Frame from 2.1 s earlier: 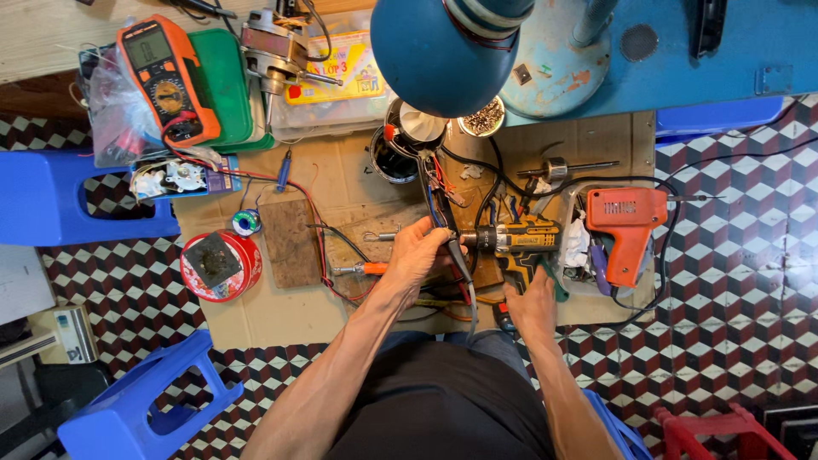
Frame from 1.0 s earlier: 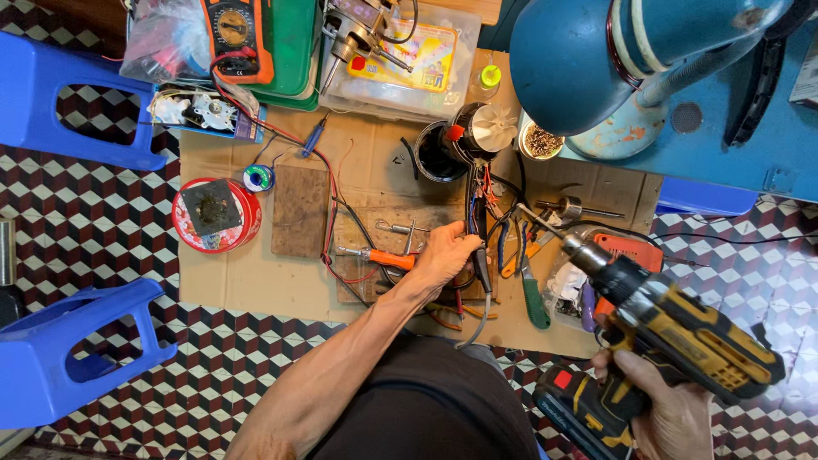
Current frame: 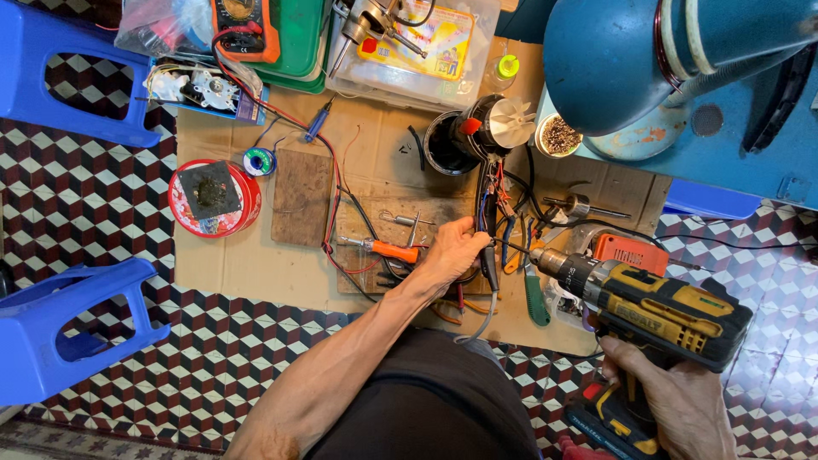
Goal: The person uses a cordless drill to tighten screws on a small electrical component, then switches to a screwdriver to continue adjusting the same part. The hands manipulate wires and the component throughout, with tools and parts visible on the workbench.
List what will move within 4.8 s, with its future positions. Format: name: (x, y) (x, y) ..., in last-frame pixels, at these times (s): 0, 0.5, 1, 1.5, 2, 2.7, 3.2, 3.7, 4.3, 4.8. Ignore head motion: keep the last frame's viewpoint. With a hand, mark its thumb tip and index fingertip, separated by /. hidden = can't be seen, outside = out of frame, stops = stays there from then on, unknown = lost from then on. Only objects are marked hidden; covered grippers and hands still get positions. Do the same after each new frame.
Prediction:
yellow and black cordless drill: (652, 316) (644, 275) (615, 241) (607, 238) (605, 237) (600, 239) (602, 241) (636, 272) (617, 260) (600, 246)
left hand: (486, 237)/(489, 239) (486, 237)/(492, 237) (483, 240)/(491, 234) (483, 240)/(487, 240) (480, 239)/(487, 239) (474, 220)/(486, 228) (473, 219)/(487, 232) (466, 218)/(484, 230) stops
right hand: (609, 344)/(616, 332) (622, 327)/(631, 307) (594, 294)/(595, 257) (590, 295)/(593, 263) (590, 295)/(597, 271) (585, 294)/(587, 264) (581, 292)/(585, 263) (599, 321)/(606, 300) (593, 319)/(608, 303) (579, 304)/(582, 274)

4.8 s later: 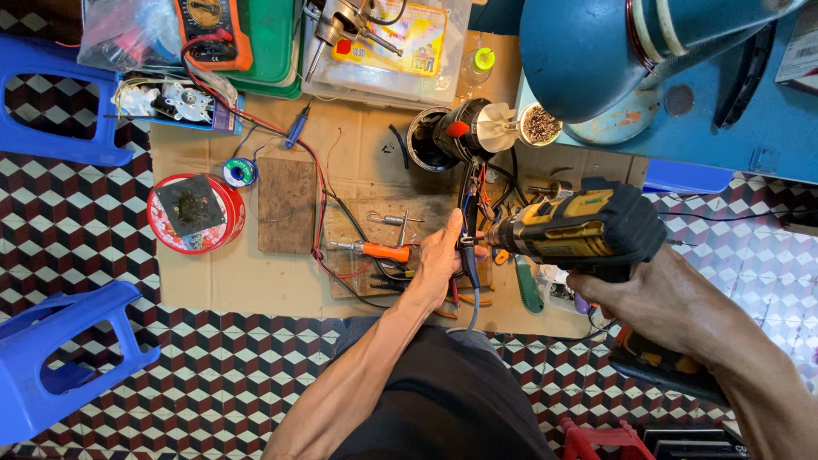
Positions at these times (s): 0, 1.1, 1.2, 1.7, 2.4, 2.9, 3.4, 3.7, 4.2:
yellow and black cordless drill: (588, 230) (559, 239) (558, 240) (554, 246) (604, 253) (606, 254) (598, 254) (588, 245) (580, 243)
right hand: (572, 289)/(573, 258) (554, 295)/(550, 262) (557, 294)/(555, 265) (560, 300)/(566, 272) (577, 303)/(583, 277) (573, 307)/(584, 292) (572, 308)/(578, 284) (567, 295)/(569, 266) (569, 293)/(573, 267)

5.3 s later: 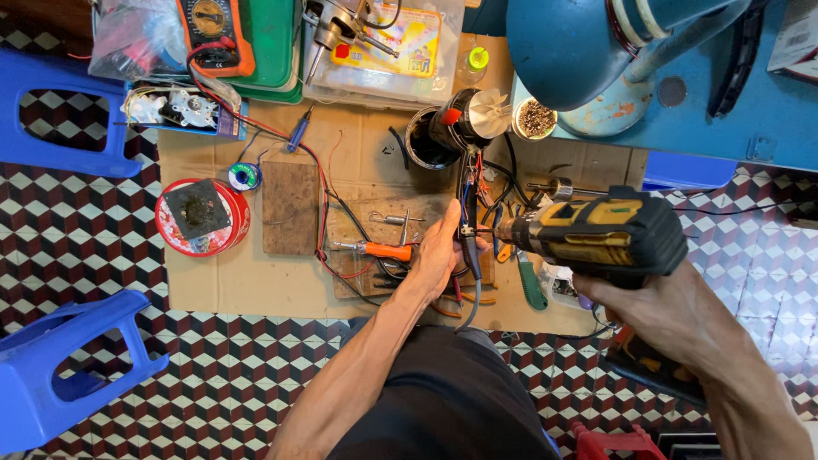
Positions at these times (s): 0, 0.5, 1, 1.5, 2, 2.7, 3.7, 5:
yellow and black cordless drill: (607, 236) (603, 241) (596, 241) (596, 238) (581, 232) (678, 254) (621, 195) (617, 187)
left hand: (451, 203)/(481, 223) (449, 208)/(476, 226) (449, 207)/(474, 225) (450, 206)/(475, 225) (453, 208)/(480, 229) (475, 218)/(475, 228) (461, 233)/(458, 231) (452, 180)/(479, 203)
right hand: (577, 288)/(584, 262) (572, 290)/(577, 275) (565, 288)/(569, 266) (567, 288)/(575, 273) (570, 286)/(566, 265) (643, 302)/(653, 271) (606, 192)/(596, 186) (479, 257)/(466, 255)

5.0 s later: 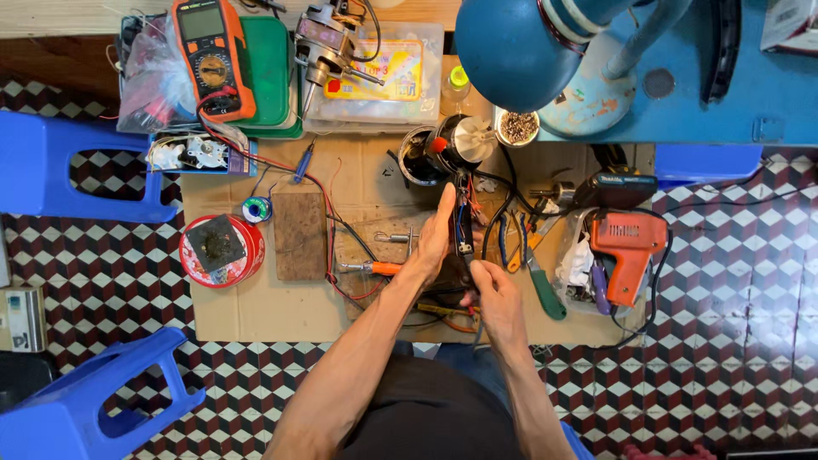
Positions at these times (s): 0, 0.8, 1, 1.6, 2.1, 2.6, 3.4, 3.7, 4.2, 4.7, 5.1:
left hand: (444, 192)/(476, 212) (444, 175)/(478, 202) (441, 177)/(478, 203) (438, 203)/(475, 219) (440, 201)/(473, 220) (439, 205)/(474, 225) (458, 230)/(479, 246) (472, 254)/(478, 259) (473, 260)/(472, 257) (475, 265)/(469, 253) (471, 254)/(461, 245)
right hand: (478, 265)/(467, 265) (468, 305)/(463, 302) (472, 302)/(467, 304) (467, 306)/(468, 306) (468, 308)/(470, 316) (467, 307)/(467, 315) (475, 313)/(477, 308) (547, 297)/(544, 295) (595, 292)/(600, 282) (622, 145)/(619, 137) (653, 155)/(656, 154)

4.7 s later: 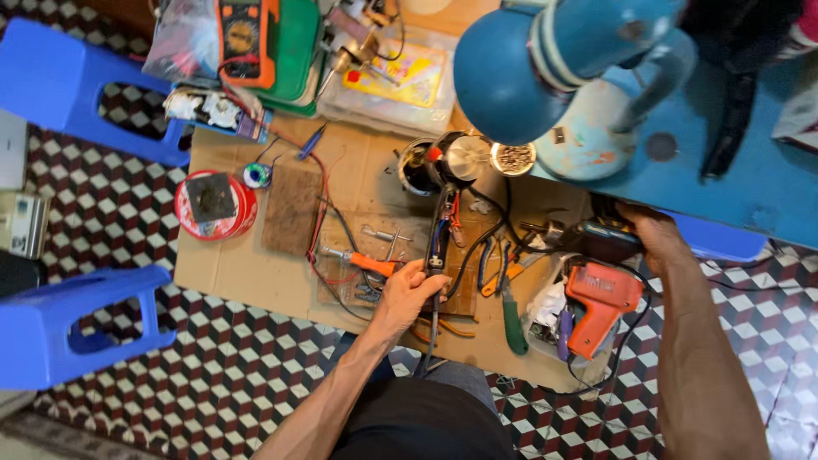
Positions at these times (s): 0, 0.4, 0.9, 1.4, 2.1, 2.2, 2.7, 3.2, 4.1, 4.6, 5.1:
purple-handled screwdriver: (563, 324) (563, 324) (563, 324) (563, 324) (563, 324) (563, 324) (549, 324) (576, 346) (481, 280) (460, 274) (450, 274)
left hand: (442, 280)/(441, 267) (441, 269)/(436, 258) (445, 271)/(442, 263) (437, 280)/(437, 259) (428, 282)/(427, 274) (431, 283)/(431, 277) (418, 279)/(430, 278) (415, 275)/(429, 268) (428, 275)/(437, 261) stops
right hand: (616, 199)/(616, 191) (641, 217)/(646, 217) (562, 370)/(565, 362) (546, 355)/(561, 363) (555, 361)/(547, 358) (549, 354)/(552, 353) (538, 344)/(556, 352) (601, 371)/(618, 364) (501, 282)/(516, 270) (458, 276)/(488, 264) (458, 300)/(451, 279)

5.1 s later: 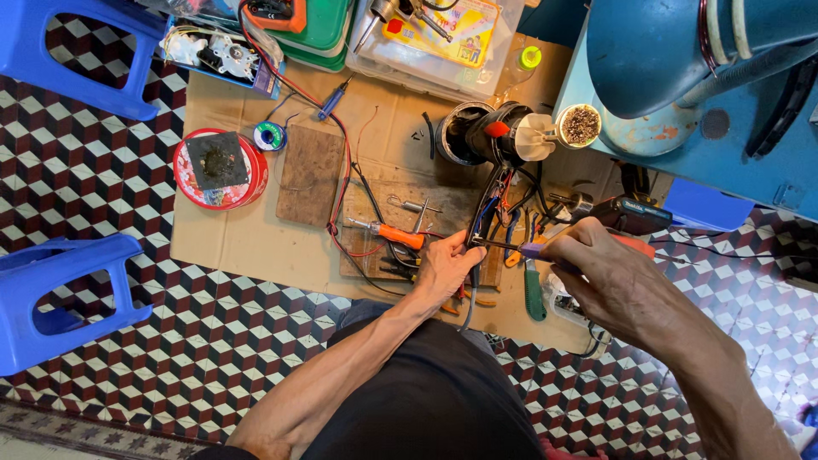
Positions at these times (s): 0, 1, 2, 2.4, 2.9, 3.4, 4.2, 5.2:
purple-handled screwdriver: (534, 250) (568, 258) (559, 254) (560, 250) (558, 265) (560, 264) (559, 265) (552, 256)
right hand: (547, 277)/(532, 255) (585, 258)/(602, 251) (580, 254)/(593, 251) (585, 236)/(601, 248) (570, 274)/(584, 273) (578, 269)/(587, 270) (576, 269)/(587, 271) (562, 265)/(576, 265)

